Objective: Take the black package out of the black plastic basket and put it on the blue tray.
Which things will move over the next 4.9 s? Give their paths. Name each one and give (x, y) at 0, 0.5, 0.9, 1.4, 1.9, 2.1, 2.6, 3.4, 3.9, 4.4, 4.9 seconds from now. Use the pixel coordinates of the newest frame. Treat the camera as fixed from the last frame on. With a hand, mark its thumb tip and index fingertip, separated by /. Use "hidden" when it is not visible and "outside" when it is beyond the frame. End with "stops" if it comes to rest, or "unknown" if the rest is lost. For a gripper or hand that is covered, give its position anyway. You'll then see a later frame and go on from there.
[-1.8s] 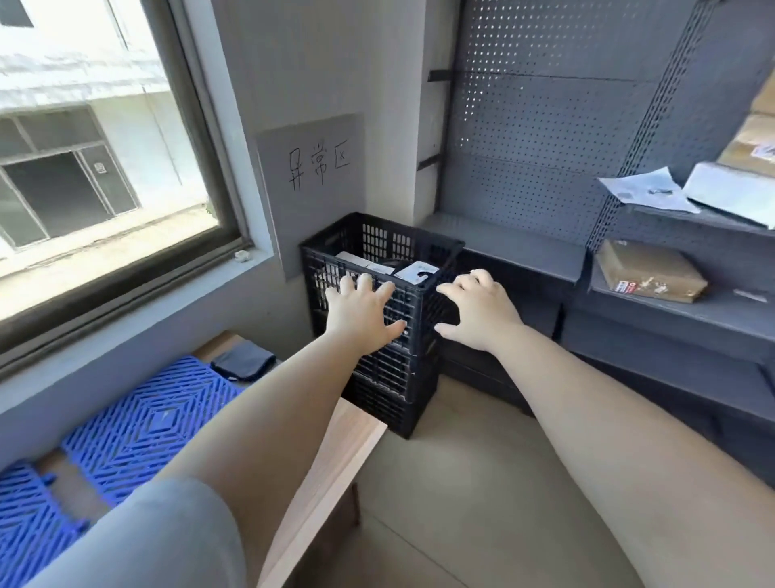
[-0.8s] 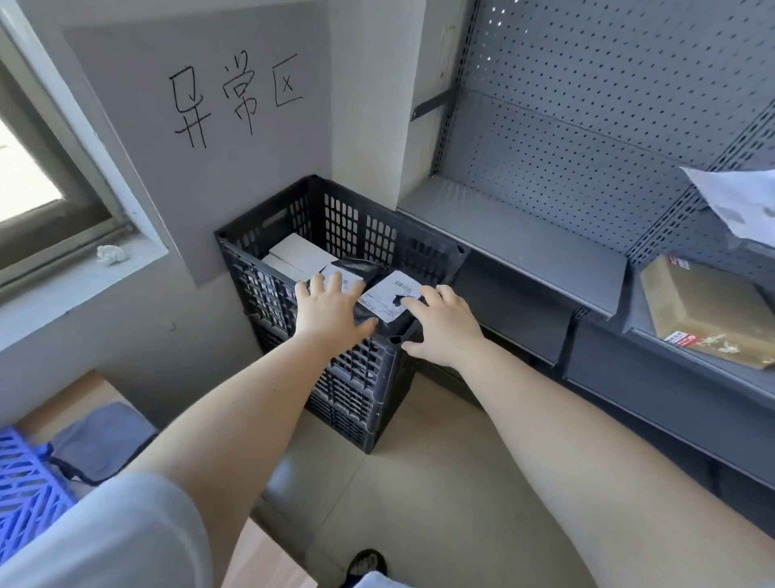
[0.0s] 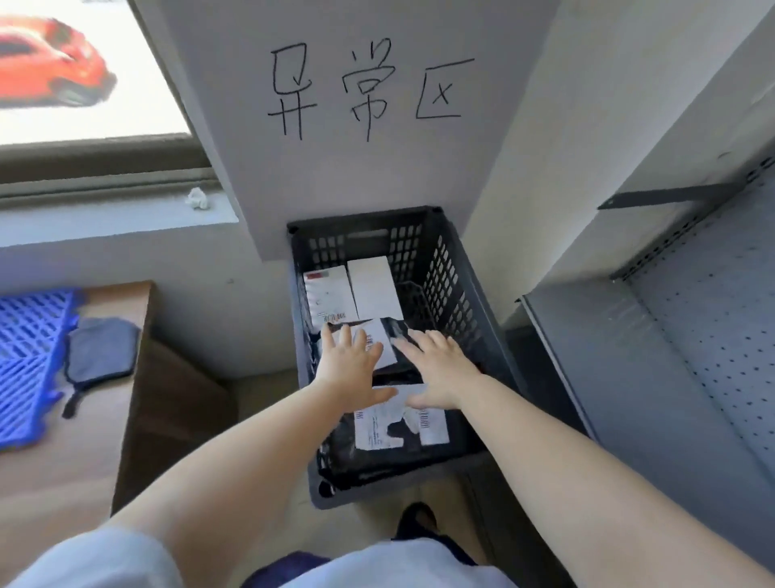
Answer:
black package with torn label: (397, 423) (397, 423) (397, 423) (397, 423) (408, 420) (408, 367) (378, 291) (155, 376) outside outside hidden
left hand: (397, 387)/(375, 340) (392, 416)/(355, 371) (406, 418)/(360, 373) (381, 415)/(360, 412) (362, 409)/(365, 398) (353, 341)/(320, 311) (293, 297)/(329, 304) outside/(79, 390) outside unknown
right hand: (406, 401)/(396, 334) (413, 417)/(396, 352) (410, 433)/(399, 368) (393, 418)/(379, 384) (393, 393)/(403, 389) (398, 342)/(415, 343) (379, 251)/(402, 250) (201, 242)/(145, 324) outside outside unknown

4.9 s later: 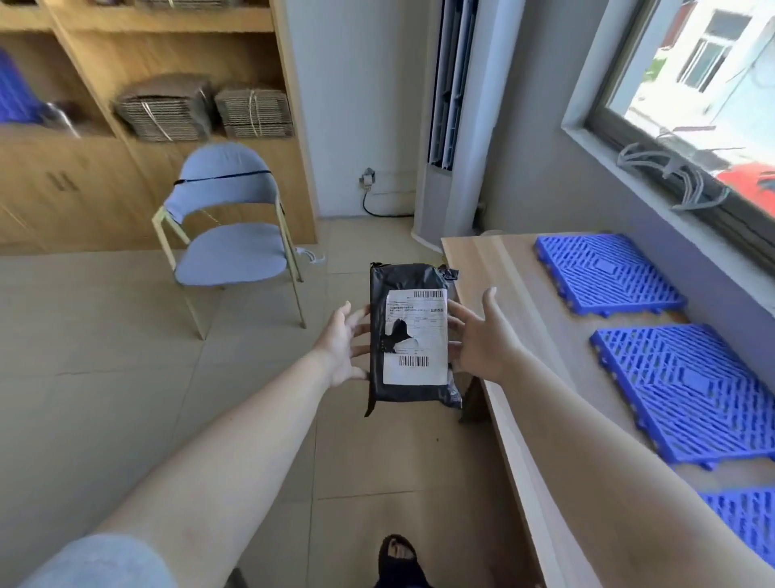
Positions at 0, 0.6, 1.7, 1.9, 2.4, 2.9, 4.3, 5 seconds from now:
black package with torn label: (412, 335) (417, 233) (568, 210) (582, 204) (605, 205) (604, 202) (586, 193) hidden
left hand: (349, 305)/(379, 308) (371, 212)/(394, 223) (559, 198)/(566, 218) (577, 196)/(583, 216) (606, 204)/(606, 224) (592, 227)/(609, 224) (615, 294)/(647, 296) outside
right hand: (484, 286)/(430, 304) (471, 202)/(433, 218) (628, 231)/(589, 227) (638, 228)/(604, 229) (654, 237)/(629, 240) (595, 233)/(623, 236) (604, 305)/(650, 312) outside

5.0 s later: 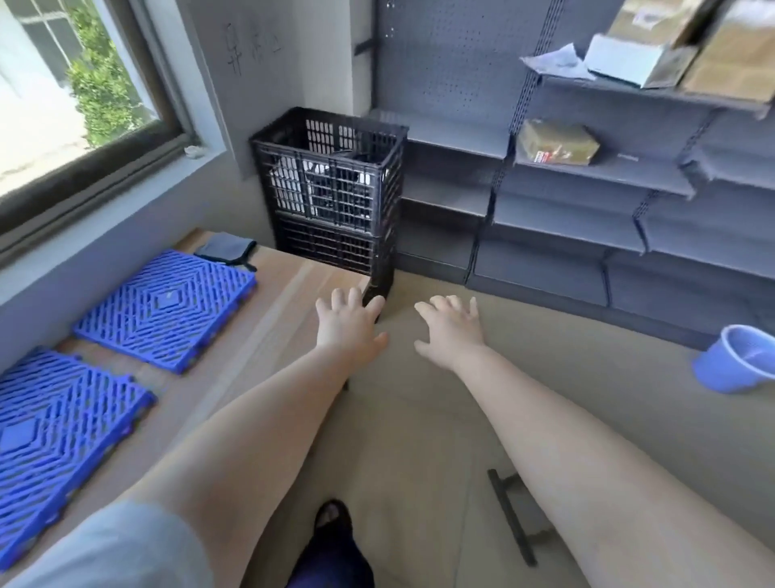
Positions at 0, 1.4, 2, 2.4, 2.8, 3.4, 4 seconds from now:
left hand: (385, 331)/(374, 301) (393, 136)/(382, 121) (360, 149)/(346, 138) (338, 145)/(328, 141) (334, 149)/(336, 156) (335, 159)/(342, 174) (329, 149)/(329, 160)
right hand: (415, 342)/(417, 307) (403, 132)/(399, 116) (361, 144)/(348, 133) (343, 148)/(329, 147) (307, 135)/(316, 149) (302, 135)/(314, 160) (316, 117)/(326, 141)

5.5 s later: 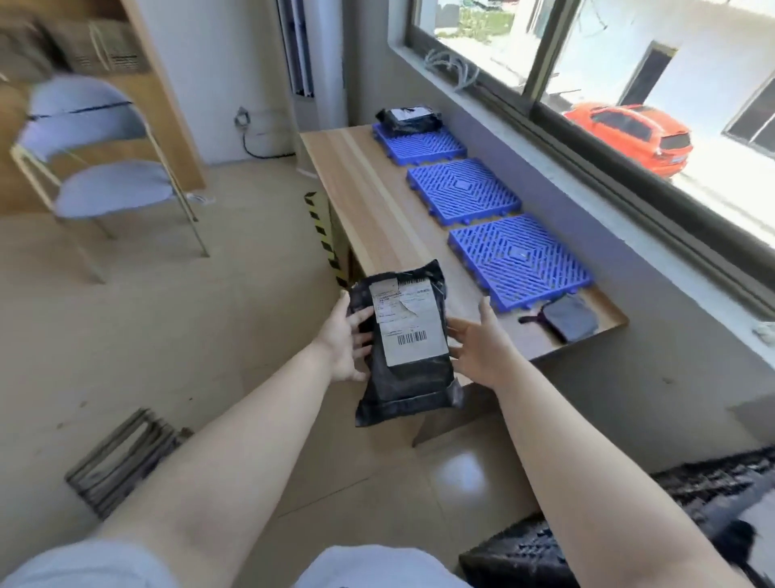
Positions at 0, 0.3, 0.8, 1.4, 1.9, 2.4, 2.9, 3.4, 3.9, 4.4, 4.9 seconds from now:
black package with creased label: (407, 343) (325, 341) (286, 260) (272, 171) (295, 116) (369, 101) (420, 108) (430, 131) (426, 132) (430, 140) (430, 139)
left hand: (346, 288)/(379, 307) (251, 311)/(291, 319) (226, 234)/(257, 245) (224, 147)/(252, 163) (265, 88)/(287, 107) (353, 67)/(366, 92) (422, 71)/(425, 87) (435, 90)/(436, 113) (420, 103)/(431, 102) (417, 116)/(430, 112) (415, 113)/(428, 110)
right hand: (476, 298)/(428, 326) (370, 283)/(342, 321) (332, 202)/(302, 228) (312, 132)/(286, 153) (336, 95)/(314, 106) (407, 87)/(387, 93) (442, 90)/(437, 107) (453, 116)/(447, 129) (422, 120)/(438, 120) (415, 126)/(431, 126) (413, 119)/(429, 117)

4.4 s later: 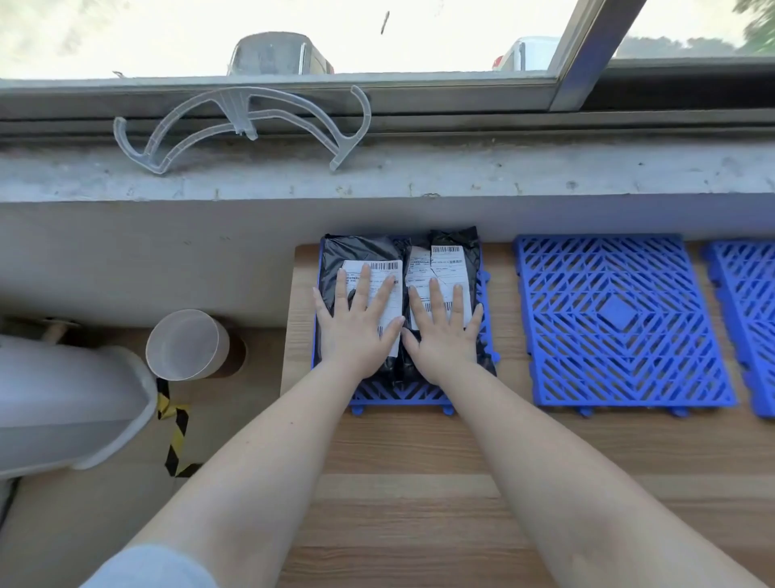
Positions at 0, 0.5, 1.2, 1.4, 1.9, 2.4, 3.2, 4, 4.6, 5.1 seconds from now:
left hand: (397, 313)/(387, 272) (398, 317)/(392, 278) (574, 448)/(587, 392) (708, 546)/(725, 483) outside outside outside outside outside outside
right hand: (401, 324)/(416, 285) (403, 327)/(413, 285) (595, 471)/(629, 425) (726, 578)/outside outside outside outside outside outside outside

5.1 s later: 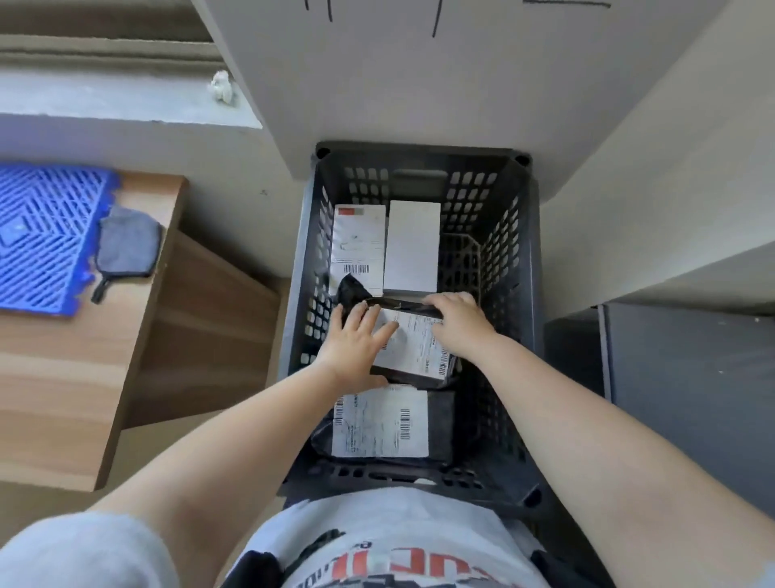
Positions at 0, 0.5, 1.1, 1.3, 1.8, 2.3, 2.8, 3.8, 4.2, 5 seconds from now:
black package with smooth white label: (403, 341) (404, 344) (407, 351) (409, 338) (406, 237) (356, 205) (271, 250) outside outside outside
left hand: (390, 376)/(393, 315) (389, 374)/(392, 320) (405, 326)/(396, 321) (400, 323)/(391, 319) (391, 206)/(381, 208) (310, 178)/(311, 185) (105, 211)/(220, 208) outside outside outside
right hand: (439, 323)/(425, 298) (435, 316)/(408, 310) (449, 310)/(427, 292) (451, 281)/(438, 272) (501, 223)/(481, 225) (472, 192)/(415, 205) (381, 171)/(320, 214) outside outside outside

